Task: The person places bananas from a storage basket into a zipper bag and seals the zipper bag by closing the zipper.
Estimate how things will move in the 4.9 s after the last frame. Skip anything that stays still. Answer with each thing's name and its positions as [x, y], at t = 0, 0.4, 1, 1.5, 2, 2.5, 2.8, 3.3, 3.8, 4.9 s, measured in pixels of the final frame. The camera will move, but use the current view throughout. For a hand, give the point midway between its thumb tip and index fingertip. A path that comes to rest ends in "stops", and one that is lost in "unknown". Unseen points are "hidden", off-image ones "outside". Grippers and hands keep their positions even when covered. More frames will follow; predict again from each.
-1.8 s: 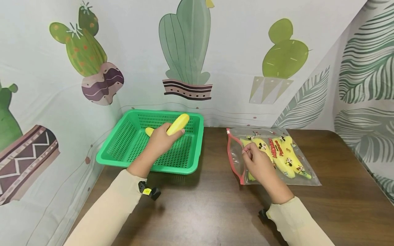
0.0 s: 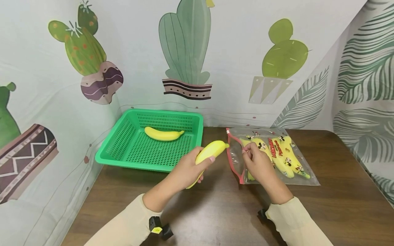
yellow banana: [206, 155] [214, 162] [221, 163] [228, 160] [231, 158] [234, 157] [236, 156] [238, 157] [239, 159] [242, 159]
left hand: [214, 157] [220, 165] [226, 164] [231, 161] [236, 159] [239, 158] [241, 157] [242, 162] [242, 159] [245, 160]

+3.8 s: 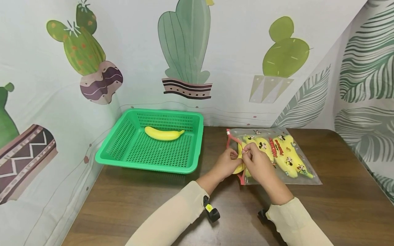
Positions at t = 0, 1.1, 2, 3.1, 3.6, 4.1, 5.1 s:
left hand: [243, 159] [245, 160] [247, 159] [241, 155] [237, 151] [229, 140] [203, 132]

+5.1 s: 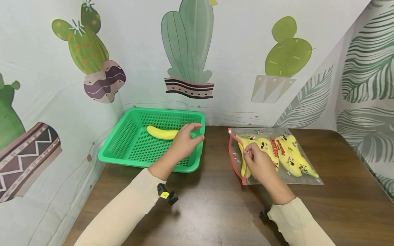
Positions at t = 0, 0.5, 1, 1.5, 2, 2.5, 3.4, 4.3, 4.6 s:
left hand: [204, 131] [191, 129] [183, 126] [176, 122] [171, 119] [166, 118] [170, 132] [168, 137] [167, 137]

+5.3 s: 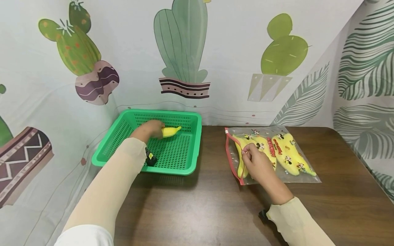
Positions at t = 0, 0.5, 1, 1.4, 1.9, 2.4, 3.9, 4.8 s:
yellow banana: [165, 133] [167, 127] [169, 121] [171, 121] [176, 124] [181, 126] [211, 156] [222, 167]
left hand: [164, 133] [167, 127] [170, 125] [173, 126] [179, 129] [185, 129] [219, 155] [226, 161]

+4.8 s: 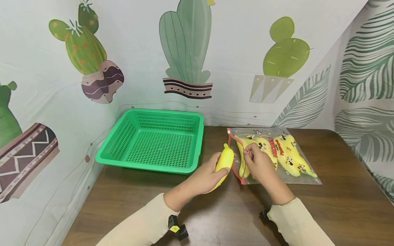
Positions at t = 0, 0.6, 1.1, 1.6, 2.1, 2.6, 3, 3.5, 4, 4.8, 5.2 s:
yellow banana: [223, 166] [226, 162] [231, 158] [235, 157] [239, 157] [240, 156] [241, 156] [243, 154] [244, 154] stops
left hand: [228, 160] [228, 153] [231, 152] [236, 151] [239, 150] [241, 151] [242, 149] [244, 148] [248, 147] stops

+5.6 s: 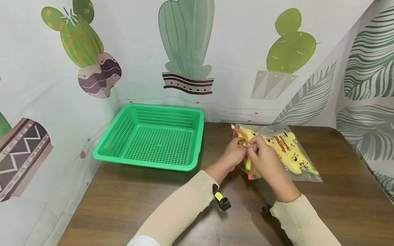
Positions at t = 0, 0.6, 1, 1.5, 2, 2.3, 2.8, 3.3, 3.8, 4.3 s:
yellow banana: [252, 153] [252, 153] [252, 153] [252, 153] [252, 153] [252, 153] [257, 150] [261, 152] [263, 156] [259, 164]
yellow banana: [247, 153] [245, 150] [244, 149] [245, 153] [245, 153] [245, 153] [245, 156] [247, 160] [248, 163] [242, 165]
clear printed zipper bag with red zipper: [276, 152] [275, 152] [275, 152] [276, 152] [275, 152] [274, 152] [275, 153] [275, 155] [274, 157] [265, 156]
left hand: [250, 144] [252, 150] [252, 156] [242, 147] [230, 136] [232, 135] [236, 137] [239, 136] [237, 135] [229, 134]
right hand: [251, 145] [250, 146] [250, 146] [251, 145] [255, 144] [257, 145] [260, 147] [262, 152] stops

